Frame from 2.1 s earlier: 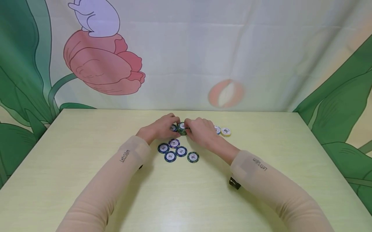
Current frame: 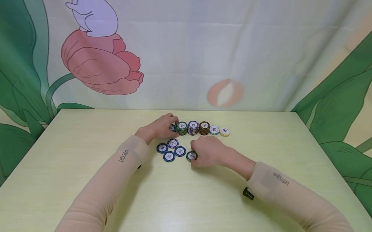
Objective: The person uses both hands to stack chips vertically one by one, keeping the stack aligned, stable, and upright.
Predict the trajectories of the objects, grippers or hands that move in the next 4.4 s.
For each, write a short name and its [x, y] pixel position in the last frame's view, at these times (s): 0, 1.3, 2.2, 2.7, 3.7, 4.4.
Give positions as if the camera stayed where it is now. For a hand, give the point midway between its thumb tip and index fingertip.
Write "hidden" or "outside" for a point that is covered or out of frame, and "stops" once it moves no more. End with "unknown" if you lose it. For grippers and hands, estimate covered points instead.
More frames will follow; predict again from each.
green poker chip: [192, 156] [185, 132] [183, 127] stops
left hand: [176, 129] [175, 129] [175, 129] [175, 129] [175, 128] [169, 132]
right hand: [190, 153] [183, 132] [181, 128] [181, 127] [188, 124] [191, 128]

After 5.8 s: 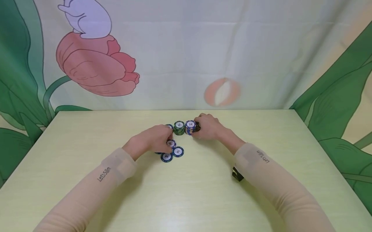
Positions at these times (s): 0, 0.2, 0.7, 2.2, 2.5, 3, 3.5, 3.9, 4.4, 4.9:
purple poker chip: [171, 144] [171, 143] [177, 135] [189, 125] stops
left hand: [168, 142] [168, 142] [174, 134] [183, 126] [184, 126] [185, 125] [185, 124] [183, 130] [177, 146] [173, 150]
right hand: [189, 127] [189, 128] [189, 128] [189, 129] [189, 129] [189, 129] [189, 129] [189, 128] [186, 126] [177, 125]

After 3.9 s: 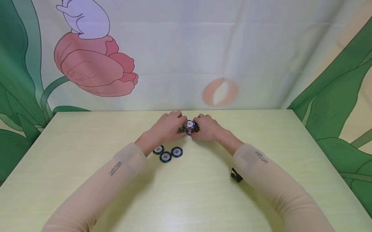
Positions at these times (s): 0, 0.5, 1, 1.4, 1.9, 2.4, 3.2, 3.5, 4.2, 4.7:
blue poker chip: [177, 152] [177, 152] [176, 153] [174, 154] [174, 153] [169, 147] [164, 130] [166, 129] stops
left hand: [181, 130] [175, 146] [172, 151] [170, 152] [169, 152] [166, 144] [162, 130] [164, 129] stops
right hand: [188, 128] [185, 126] [176, 125] [171, 127] [169, 129] stops

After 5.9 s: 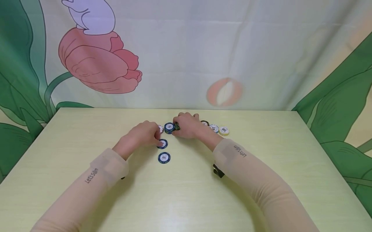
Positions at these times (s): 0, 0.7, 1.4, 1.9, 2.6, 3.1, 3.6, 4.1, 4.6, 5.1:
blue poker chip: [162, 144] [163, 142] [166, 138] [167, 129] [167, 126] stops
left hand: [160, 140] [160, 142] [162, 139] [164, 130] [165, 127] [165, 127] [166, 126] [167, 127] [164, 136] [162, 147]

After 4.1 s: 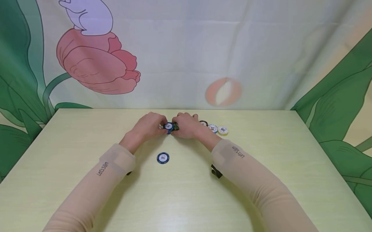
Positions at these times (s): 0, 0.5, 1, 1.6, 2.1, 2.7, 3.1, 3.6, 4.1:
blue poker chip: [163, 158] [163, 158] [163, 158] [162, 145] [163, 143] [164, 143] [165, 140] [166, 127] [166, 127]
left hand: [166, 127] [163, 136] [161, 147] [160, 138] [161, 141] [160, 143] [161, 140] [163, 128] [164, 127]

